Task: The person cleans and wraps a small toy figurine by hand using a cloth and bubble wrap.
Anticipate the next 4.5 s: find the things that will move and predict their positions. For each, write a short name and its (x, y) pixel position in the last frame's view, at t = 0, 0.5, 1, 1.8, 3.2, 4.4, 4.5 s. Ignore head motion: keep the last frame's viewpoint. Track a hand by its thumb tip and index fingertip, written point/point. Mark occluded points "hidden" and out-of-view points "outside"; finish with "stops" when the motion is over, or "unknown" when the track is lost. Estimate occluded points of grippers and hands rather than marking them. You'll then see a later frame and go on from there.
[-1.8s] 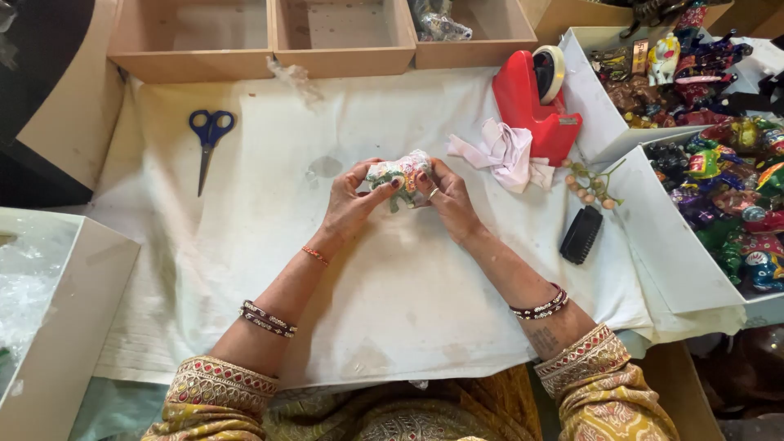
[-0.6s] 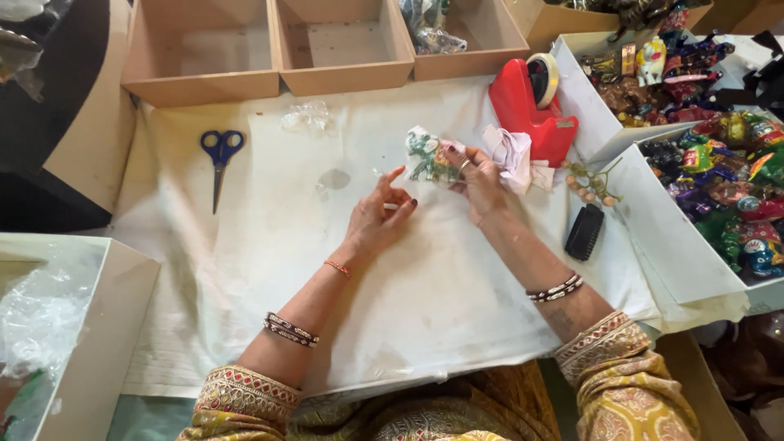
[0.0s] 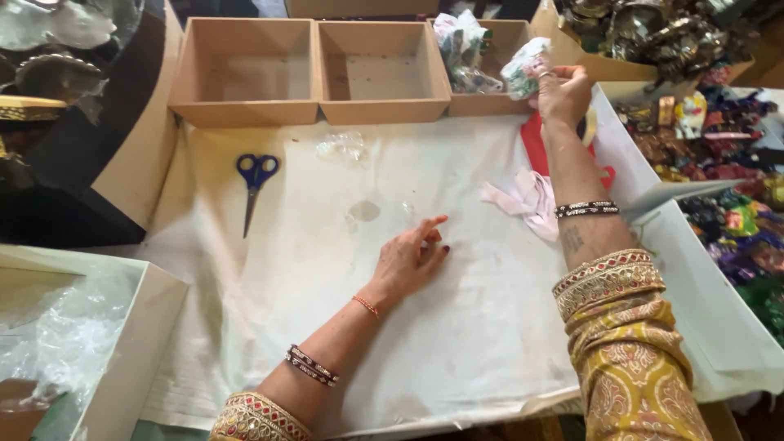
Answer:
white and green figurine in bubble wrap: (527, 67) (514, 68) (514, 79) (528, 86) stops
black and orange elephant figurine: (714, 223) (714, 223) (714, 223) (714, 223) (759, 194) (449, 240) (450, 240)
pale pink cloth: (524, 201) (524, 201) (524, 201) (524, 201) (524, 201) (490, 203) (460, 197)
left hand: (443, 250)/(443, 219) (440, 248)/(443, 225) (442, 248)/(445, 228) (438, 251)/(443, 236) (437, 252)/(442, 239) (437, 254)/(432, 231) (437, 254)/(432, 230)
right hand: (538, 69)/(551, 71) (521, 63)/(540, 71) (512, 91)/(522, 82) (488, 246)/(493, 224) (775, 181)/(766, 176) (505, 207)/(509, 189) (470, 201)/(481, 178)

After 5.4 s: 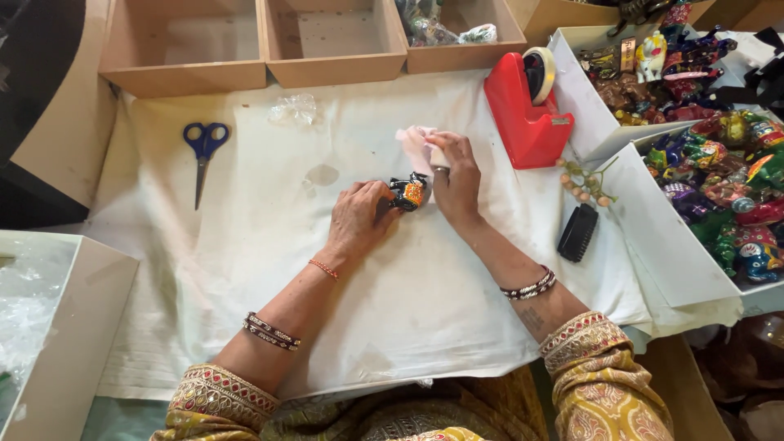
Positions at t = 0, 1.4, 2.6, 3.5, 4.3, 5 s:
black and orange elephant figurine: (410, 192) hidden (405, 196) (397, 204) (405, 191) (401, 184)
pale pink cloth: (418, 148) (362, 212) (402, 164) (390, 175) (420, 149) (395, 159)
left hand: (398, 213)/(387, 198) (384, 192)/(388, 176) (396, 197)/(403, 177) (391, 190)/(397, 180) (403, 197)/(397, 181) (389, 188)/(398, 174)
right hand: (442, 166)/(430, 136) (374, 205)/(374, 183) (421, 155)/(413, 167) (408, 164)/(406, 180) (433, 144)/(424, 155) (405, 167)/(406, 155)

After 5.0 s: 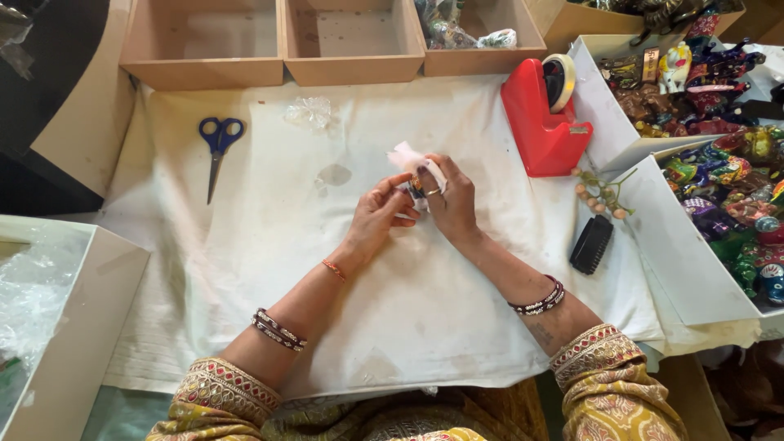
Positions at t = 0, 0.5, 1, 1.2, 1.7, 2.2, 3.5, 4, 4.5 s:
black and orange elephant figurine: (416, 187) (417, 185) (403, 201) (398, 207) (414, 198) hidden (413, 195) (406, 190) (398, 184)
pale pink cloth: (412, 162) (423, 157) (369, 204) (392, 186) (409, 165) (370, 204) (406, 173) (395, 171) (424, 170)
left hand: (404, 191)/(413, 178) (415, 200)/(406, 179) (397, 209)/(402, 199) (408, 208)/(404, 210) (414, 210)/(412, 191) (406, 210)/(403, 199) (410, 203)/(403, 193) (380, 177)/(375, 166) (392, 183)/(389, 174)
right hand: (420, 171)/(422, 159) (428, 162)/(435, 162) (385, 202)/(389, 176) (411, 176)/(411, 179) (427, 157)/(427, 174) (395, 197)/(386, 181) (429, 161)/(425, 174) (419, 179)/(418, 160) (438, 175)/(433, 164)

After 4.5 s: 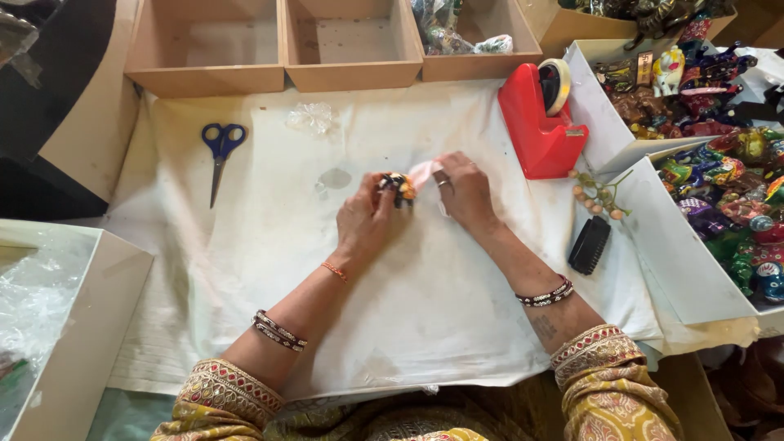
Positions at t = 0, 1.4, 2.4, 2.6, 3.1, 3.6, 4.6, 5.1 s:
black and orange elephant figurine: (397, 187) (406, 216) hidden hidden (388, 176) (371, 169) (398, 190) (400, 196)
pale pink cloth: (423, 173) (400, 187) (382, 202) (382, 203) (405, 200) (438, 164) (428, 154) (417, 170)
left hand: (392, 186)/(388, 178) (406, 200)/(400, 191) (387, 193)/(388, 171) (372, 182)/(381, 163) (404, 210)/(379, 166) (375, 175)/(361, 153) (406, 203)/(386, 158) (412, 208)/(387, 157)
right hand: (437, 178)/(431, 168) (422, 191)/(424, 186) (398, 217)/(399, 164) (401, 212)/(399, 163) (413, 195)/(402, 167) (447, 170)/(448, 140) (443, 180)/(432, 152) (422, 175)/(421, 159)

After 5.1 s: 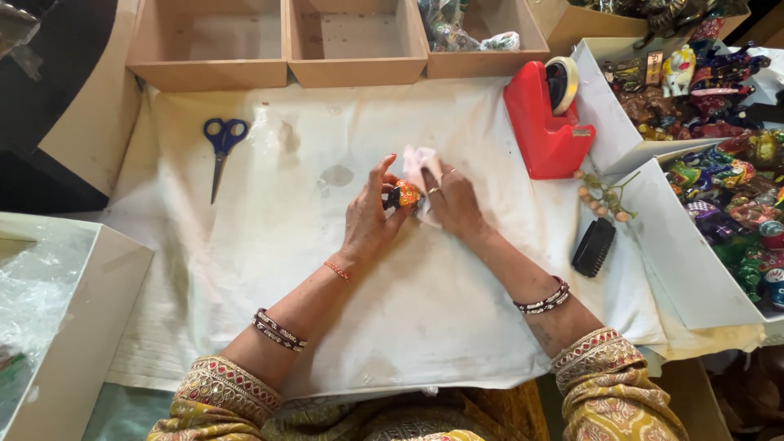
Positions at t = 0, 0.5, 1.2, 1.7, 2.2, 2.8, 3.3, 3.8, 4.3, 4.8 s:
black and orange elephant figurine: (403, 195) (382, 181) (390, 191) (394, 187) (409, 197) (390, 205) (414, 208) (426, 209) (398, 203) (413, 201)
pale pink cloth: (420, 169) (430, 188) (406, 187) (416, 192) (424, 187) (403, 191) (422, 185) (437, 174) (410, 188) (431, 169)
left hand: (415, 207)/(390, 156) (390, 190)/(357, 150) (412, 205)/(388, 151) (401, 198)/(378, 151) (411, 212)/(404, 174) (399, 211)/(392, 192) (420, 220)/(415, 195) (422, 224)/(424, 195) (407, 213)/(400, 186) (422, 217)/(408, 191)
right hand: (425, 174)/(424, 158) (419, 211)/(418, 176) (402, 205)/(401, 160) (410, 189)/(409, 168) (416, 182)/(425, 179) (401, 189)/(402, 176) (423, 169)/(428, 178) (443, 158)/(441, 168) (409, 180)/(410, 173) (433, 164)/(435, 161)

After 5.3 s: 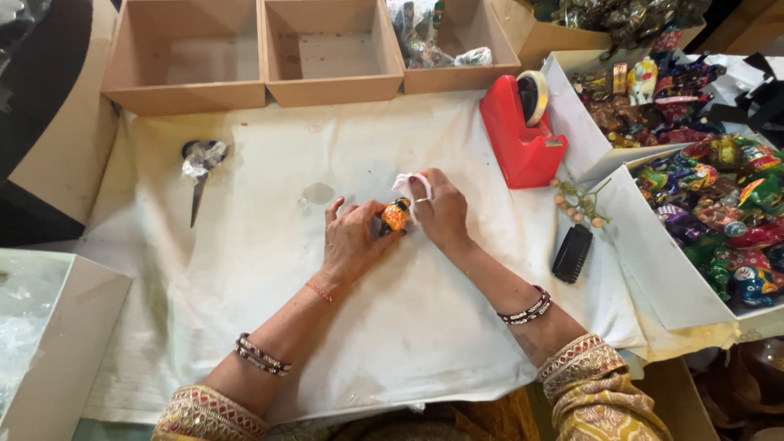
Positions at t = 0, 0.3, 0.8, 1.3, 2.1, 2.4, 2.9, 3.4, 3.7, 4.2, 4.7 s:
black and orange elephant figurine: (394, 217) (380, 207) (385, 193) (379, 211) (386, 211) (386, 211) (383, 212) (373, 216) (386, 210) (373, 230) (388, 211)
pale pink cloth: (409, 186) (402, 206) (400, 209) (397, 199) (397, 191) (397, 192) (391, 190) (374, 196) (403, 206) (379, 208) (403, 205)
left hand: (400, 233)/(384, 214) (391, 220)/(370, 207) (378, 221)/(371, 191) (390, 220)/(375, 202) (394, 221)/(382, 202) (393, 221)/(382, 202) (393, 221)/(381, 204) (381, 226)/(376, 208) (391, 222)/(382, 204) (384, 236)/(377, 220) (391, 227)/(384, 201)
right hand: (411, 183)/(415, 182) (397, 194)/(400, 185) (389, 208)/(391, 173) (400, 204)/(394, 186) (400, 195)/(396, 182) (400, 195)/(397, 182) (397, 200)/(396, 182) (386, 211)/(378, 191) (404, 189)/(403, 186) (389, 213)/(389, 197) (404, 193)/(401, 187)

